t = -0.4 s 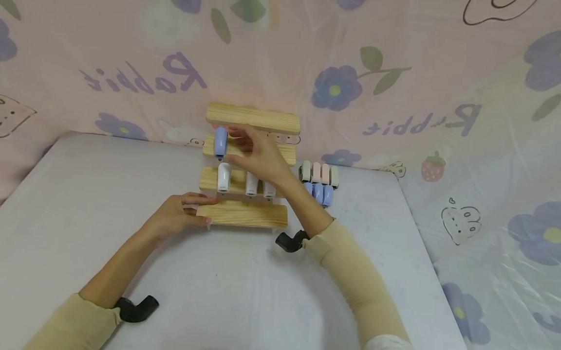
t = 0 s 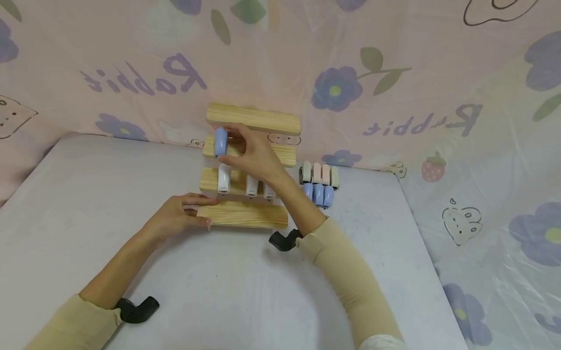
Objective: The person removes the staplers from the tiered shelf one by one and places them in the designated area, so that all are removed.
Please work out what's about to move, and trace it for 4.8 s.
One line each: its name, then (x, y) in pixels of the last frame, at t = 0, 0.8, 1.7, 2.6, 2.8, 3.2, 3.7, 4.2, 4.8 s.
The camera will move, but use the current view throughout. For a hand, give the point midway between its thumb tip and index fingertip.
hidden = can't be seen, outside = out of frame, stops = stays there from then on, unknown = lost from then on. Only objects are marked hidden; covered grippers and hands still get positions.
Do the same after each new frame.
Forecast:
blue mini stapler: (221, 142) (226, 141) (251, 142) (276, 150) (283, 151) (299, 155) (312, 162) (327, 173) (335, 184)
right hand: (221, 142) (223, 141) (251, 141) (276, 150) (284, 151) (301, 154) (315, 161) (330, 173) (339, 184)

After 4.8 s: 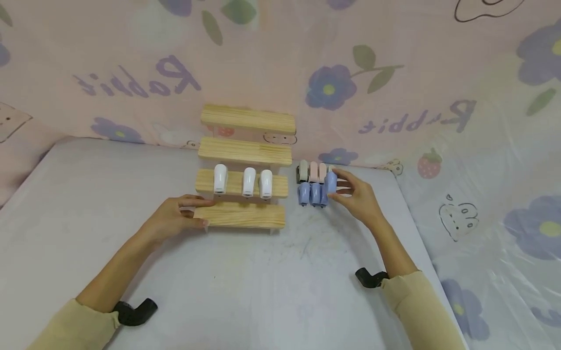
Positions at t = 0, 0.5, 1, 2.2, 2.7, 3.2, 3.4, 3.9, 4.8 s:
blue mini stapler: (331, 183) (337, 190) (335, 194) stops
right hand: (335, 183) (341, 189) (338, 194) (342, 193) (340, 186) (329, 185) (324, 186) (308, 187) (275, 182)

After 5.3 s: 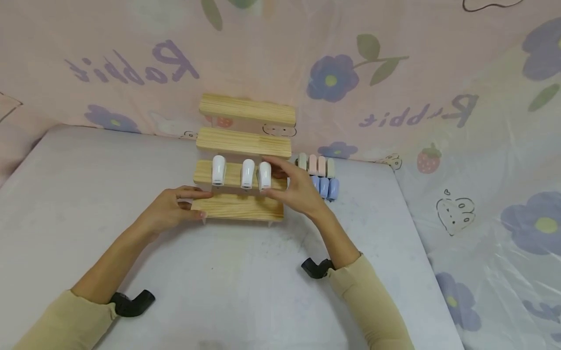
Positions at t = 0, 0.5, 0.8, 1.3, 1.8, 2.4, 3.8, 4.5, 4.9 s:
white mini stapler: (265, 175) (266, 175) (268, 177) (282, 177) (293, 180) (305, 188) (310, 207) stops
right hand: (263, 175) (264, 176) (266, 176) (282, 177) (293, 180) (307, 188) (311, 208) (313, 207) (319, 200)

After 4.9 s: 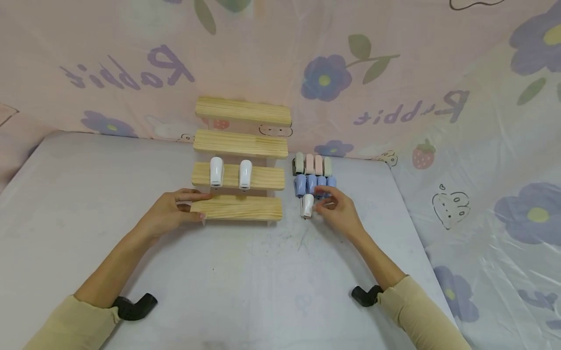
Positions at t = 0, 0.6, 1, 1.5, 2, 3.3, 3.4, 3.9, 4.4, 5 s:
white mini stapler: (245, 174) (245, 174) (245, 174) (245, 174) (245, 174) (248, 175) (250, 175) (262, 174) (277, 176) (290, 178)
right hand: (317, 199) (309, 184) (295, 176) (277, 174) (258, 171) (249, 175) (251, 175) (263, 174) (280, 175) (293, 178)

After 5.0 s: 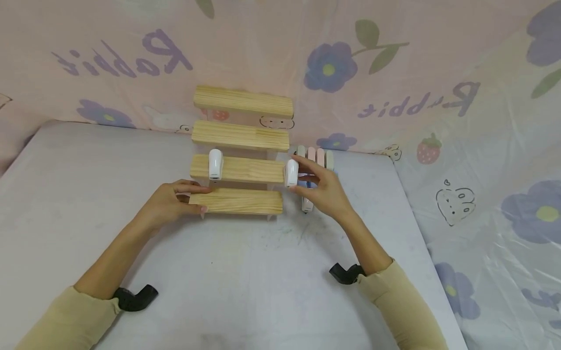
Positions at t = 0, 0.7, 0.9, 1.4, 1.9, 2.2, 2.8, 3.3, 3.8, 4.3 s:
white mini stapler: (291, 173) (306, 181) (311, 185) (319, 192) (320, 198) stops
right hand: (294, 173) (310, 181) (316, 186) (324, 192) (325, 198) (323, 201) (323, 201) (327, 200) (328, 191) (315, 185)

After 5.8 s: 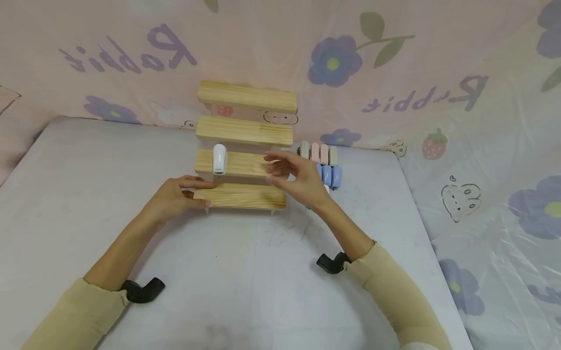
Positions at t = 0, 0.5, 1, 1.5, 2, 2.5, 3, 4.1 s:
white mini stapler: (219, 159) (219, 159) (219, 159) (219, 159) (218, 159) (222, 158) (227, 159) (260, 162)
right hand: (269, 167) (250, 165) (235, 160) (221, 159) (217, 160) (221, 159) (225, 159) (260, 162)

